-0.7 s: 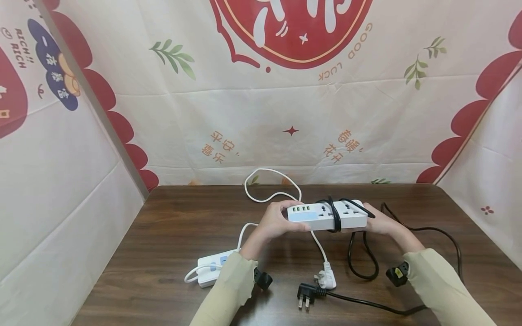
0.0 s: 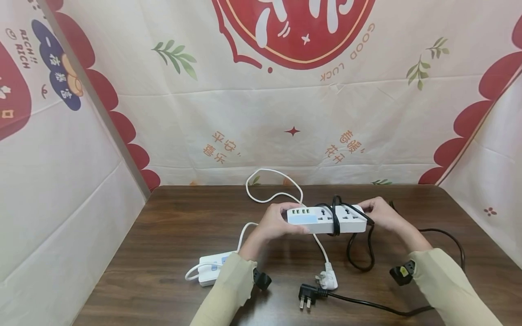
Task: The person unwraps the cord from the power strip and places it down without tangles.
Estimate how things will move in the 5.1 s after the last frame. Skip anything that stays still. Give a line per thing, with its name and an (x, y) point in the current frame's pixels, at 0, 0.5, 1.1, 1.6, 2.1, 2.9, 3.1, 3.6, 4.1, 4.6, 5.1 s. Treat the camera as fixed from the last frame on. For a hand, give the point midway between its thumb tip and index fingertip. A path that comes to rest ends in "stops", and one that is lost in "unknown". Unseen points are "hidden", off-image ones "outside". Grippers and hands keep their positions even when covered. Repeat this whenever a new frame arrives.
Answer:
black power cord with plug: hidden (371, 225) (382, 229) (395, 233) (400, 236) (408, 236) (407, 234) (405, 232) (398, 230) (391, 233) (387, 229)

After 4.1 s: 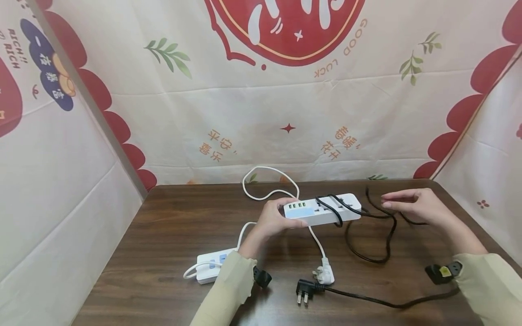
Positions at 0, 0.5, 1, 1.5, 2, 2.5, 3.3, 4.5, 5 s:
white power strip with USB ports: (322, 210) (325, 216) (325, 219) (322, 220) (321, 223) (323, 225) (324, 224) (321, 214) (316, 207)
black power cord with plug: (393, 225) (385, 227) (382, 223) (381, 223) (381, 222) (382, 217) (396, 217) (399, 220) (396, 218)
left hand: (311, 213) (314, 218) (313, 220) (311, 222) (310, 224) (311, 226) (313, 225) (313, 217) (309, 213)
right hand: (393, 201) (373, 202) (358, 197) (350, 195) (346, 195) (358, 188) (397, 182) (425, 193) (424, 203)

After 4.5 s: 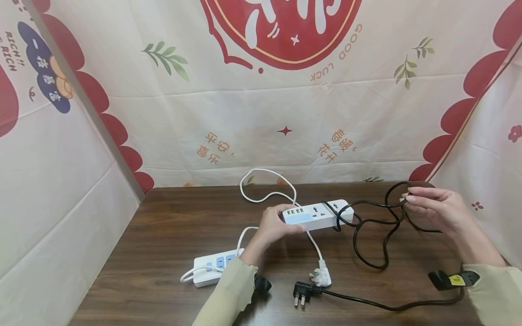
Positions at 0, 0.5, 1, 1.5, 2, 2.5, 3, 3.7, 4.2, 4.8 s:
white power strip with USB ports: (318, 216) (313, 209) (304, 198) (312, 205) (314, 210) (317, 214) (316, 218) (314, 221) (313, 220) (317, 224)
black power cord with plug: (395, 221) (391, 219) (390, 220) (386, 215) (379, 216) (386, 223) (384, 223) (377, 222) (375, 221) (382, 220)
left hand: (310, 219) (306, 214) (299, 206) (303, 211) (304, 216) (306, 218) (305, 221) (303, 222) (302, 223) (306, 225)
right hand: (419, 194) (418, 204) (413, 214) (401, 208) (390, 206) (376, 206) (364, 199) (350, 192) (346, 195) (357, 190)

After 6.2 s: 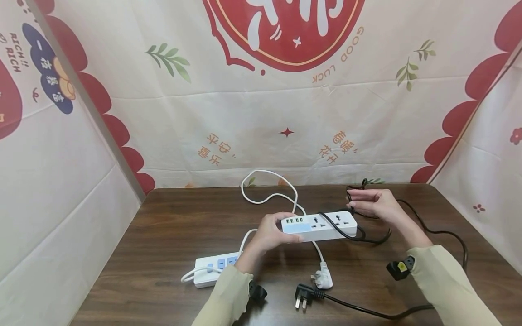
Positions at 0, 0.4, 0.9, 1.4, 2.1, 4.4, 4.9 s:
white power strip with USB ports: (319, 227) (319, 227) (319, 227) (317, 225) (316, 224) (329, 230) (335, 235)
black power cord with plug: (383, 225) (383, 218) (381, 216) (386, 218) (397, 223) (401, 230) (401, 233)
left hand: (308, 228) (309, 228) (310, 229) (308, 227) (308, 226) (319, 231) (327, 235)
right hand: (357, 197) (367, 192) (385, 190) (405, 195) (430, 210) (431, 208) (408, 206)

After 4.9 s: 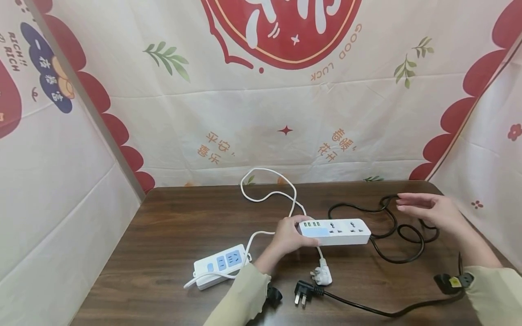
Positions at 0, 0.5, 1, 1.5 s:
white power strip with USB ports: (334, 232) (338, 235) (342, 241) (341, 246)
left hand: (326, 232) (330, 234) (335, 240) (334, 243)
right hand: (406, 203) (389, 210) (389, 214) (389, 216)

